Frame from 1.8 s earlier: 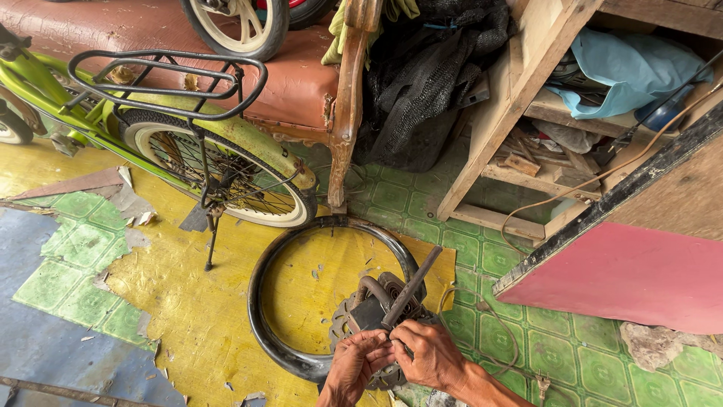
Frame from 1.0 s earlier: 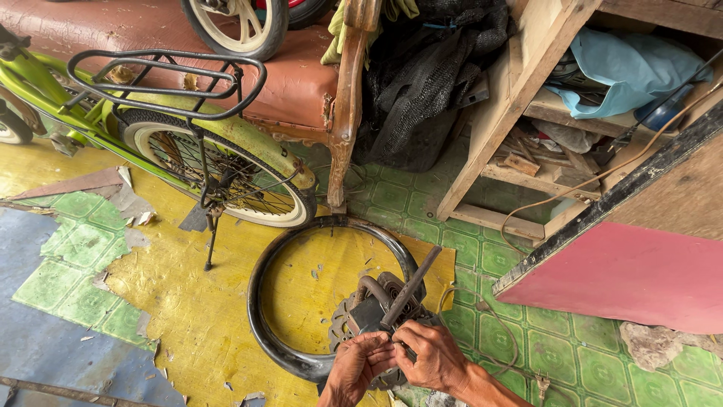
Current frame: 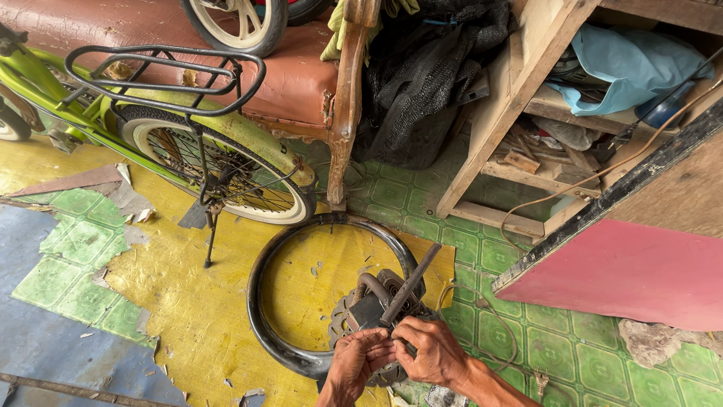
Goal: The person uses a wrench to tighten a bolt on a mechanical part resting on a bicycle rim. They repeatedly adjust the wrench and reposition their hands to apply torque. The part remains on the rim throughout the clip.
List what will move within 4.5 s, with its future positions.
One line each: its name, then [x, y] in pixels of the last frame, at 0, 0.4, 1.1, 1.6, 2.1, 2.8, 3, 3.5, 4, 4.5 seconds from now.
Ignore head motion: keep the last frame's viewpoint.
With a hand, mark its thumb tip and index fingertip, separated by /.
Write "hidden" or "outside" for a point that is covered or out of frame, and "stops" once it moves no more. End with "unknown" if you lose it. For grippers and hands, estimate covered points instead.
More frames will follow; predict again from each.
small rubber patch: [390, 333] [391, 333] [390, 330] [393, 331] [396, 332] [402, 339] [402, 340] [391, 341] [396, 365] [387, 361]
left hand: [380, 331]/[386, 334] [381, 332]/[387, 333] [383, 332]/[387, 332] [385, 332]/[389, 333] [389, 334]/[391, 334] [393, 338]/[398, 338] [389, 339]/[395, 337] [379, 341]/[386, 337] [387, 366]/[392, 365] [377, 361]/[383, 358]
right hand: [397, 346]/[397, 338] [396, 341]/[398, 335] [394, 338]/[397, 335] [398, 341]/[397, 335] [400, 340]/[403, 338] [412, 338]/[415, 337] [411, 336]/[412, 340] [413, 357]/[412, 357] [401, 366]/[401, 371] [392, 366]/[393, 367]

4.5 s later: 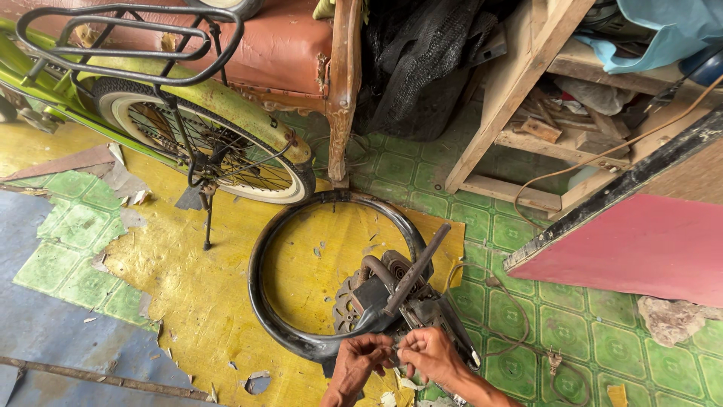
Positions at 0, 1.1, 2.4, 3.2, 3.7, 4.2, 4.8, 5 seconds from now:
crumpled silver foil piece: [456, 387] [456, 387] [456, 387] [432, 405] [405, 398] outside stops
small rubber patch: [395, 347] [378, 329] hidden hidden hidden hidden hidden hidden
left hand: [386, 348]/[391, 345] [369, 329]/[368, 324] [377, 321]/[356, 321] [378, 320]/[357, 319] [375, 322]/[364, 317] [377, 323]/[380, 315] [379, 323]/[377, 319] [379, 325]/[376, 322]
right hand: [401, 353]/[402, 353] [386, 329]/[391, 325] [502, 334]/[500, 335] outside [428, 406]/[429, 399] outside outside outside

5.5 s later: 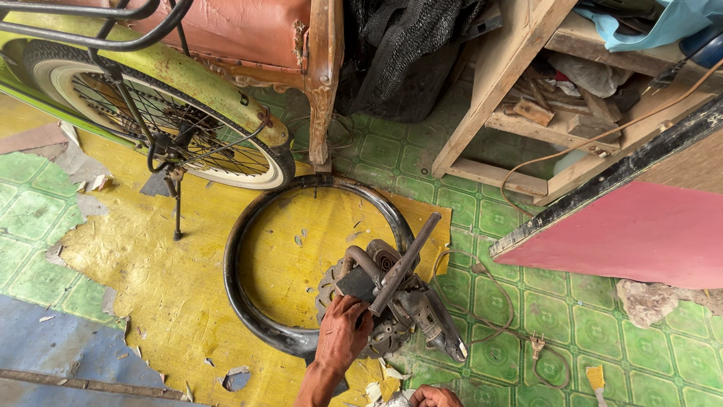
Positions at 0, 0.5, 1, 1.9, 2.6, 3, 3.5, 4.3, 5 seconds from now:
old electric clothes iron: [421, 306] [421, 306] [421, 306] [421, 306] [421, 306] [421, 306] [426, 306] [464, 329] [464, 330]
crumpled silver foil piece: [396, 400] [396, 405] [396, 405] [395, 399] [388, 336] [430, 395] stops
left hand: [364, 317]/[367, 307] [364, 326]/[367, 321] [367, 320]/[364, 310] [368, 322]/[365, 306] [369, 329]/[366, 342] [375, 339]/[374, 340] [382, 364]/[377, 349] [378, 351]/[373, 336] [371, 357]/[371, 342]
right hand: [410, 402]/[406, 402] [407, 405]/[403, 406] outside [412, 402]/[414, 397] [406, 338]/[407, 337] [437, 322]/[449, 307] [426, 311]/[440, 300] [471, 336]/[481, 330] [396, 323]/[380, 299]

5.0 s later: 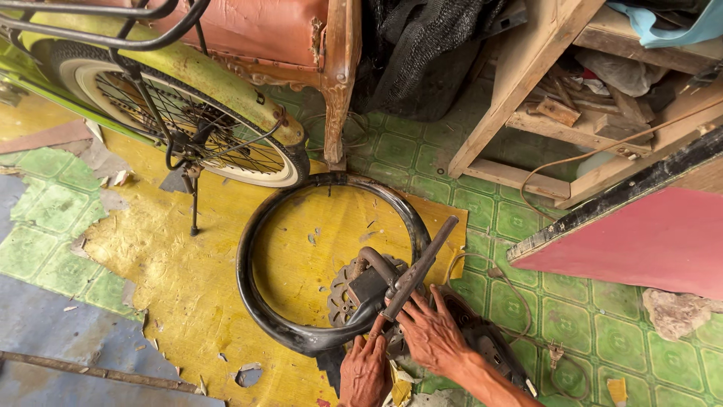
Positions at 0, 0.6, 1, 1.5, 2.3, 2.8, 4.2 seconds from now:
crumpled silver foil piece: [438, 400] [438, 400] [438, 400] [438, 400] [438, 400] [438, 400] [418, 304]
left hand: [379, 361]/[380, 346] [378, 351]/[377, 348] [381, 354]/[381, 333] [384, 351]/[384, 335] [385, 340]/[391, 313] [384, 333]/[387, 301] [381, 340]/[387, 315]
right hand: [406, 327]/[389, 303] [395, 302]/[392, 297] [396, 304]/[395, 281] [396, 302]/[398, 280] [401, 275]/[402, 263] [410, 331]/[409, 323] [422, 297]/[429, 293]

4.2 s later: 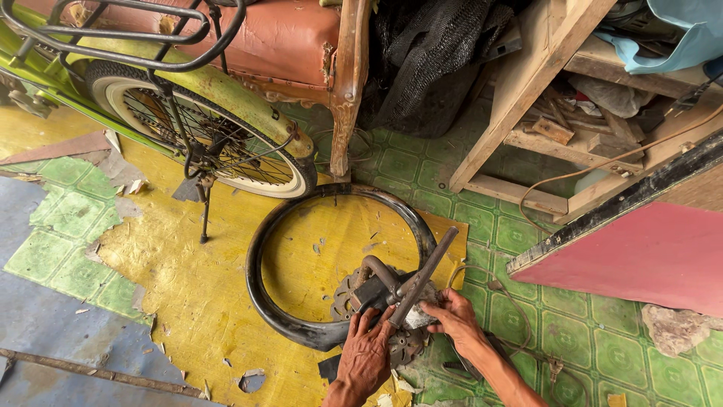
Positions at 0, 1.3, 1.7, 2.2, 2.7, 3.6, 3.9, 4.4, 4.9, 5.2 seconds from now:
old electric clothes iron: [490, 353] [490, 353] [490, 353] [490, 353] [490, 353] [490, 353] [472, 341] [479, 351] [444, 344] [434, 338]
crumpled silver foil piece: [420, 311] [390, 304] [387, 304] [382, 303] [383, 303] [394, 298] [394, 298] [394, 298] [394, 298] hidden
left hand: [384, 344]/[390, 321] [386, 356]/[401, 333] [391, 370]/[401, 333] [391, 362]/[402, 333] [386, 356]/[393, 339] [392, 344]/[392, 307] [391, 344]/[393, 308] stops
right hand: [424, 304]/[431, 301] [409, 302]/[411, 296] [406, 303]/[405, 303] [397, 306]/[409, 312] [398, 306]/[414, 316] [412, 307]/[423, 315] [462, 345]/[478, 322] [492, 364]/[503, 349] [457, 352]/[469, 333] [448, 342]/[459, 326]

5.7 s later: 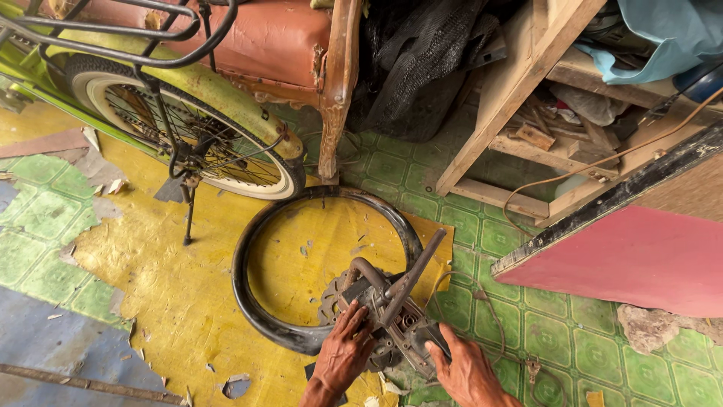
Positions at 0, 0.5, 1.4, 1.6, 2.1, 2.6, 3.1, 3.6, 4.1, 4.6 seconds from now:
old electric clothes iron: [416, 336] [401, 329] [410, 342] stops
left hand: [372, 341]/[370, 321] [363, 328]/[369, 322] [382, 329]/[371, 303] [376, 327]/[370, 300] [369, 327]/[369, 299] [369, 325]/[367, 298] [375, 325]/[371, 300] [377, 336]/[368, 312] [372, 332]/[371, 306] [371, 330]/[372, 309]
right hand: [430, 343]/[438, 326] [413, 340]/[423, 321] [422, 280]/[419, 288] [404, 274]/[408, 286] [405, 270]/[403, 273] [399, 282]/[401, 278] [416, 273]/[422, 268] [406, 292]/[425, 276] [426, 284]/[431, 278] [420, 290]/[418, 269]

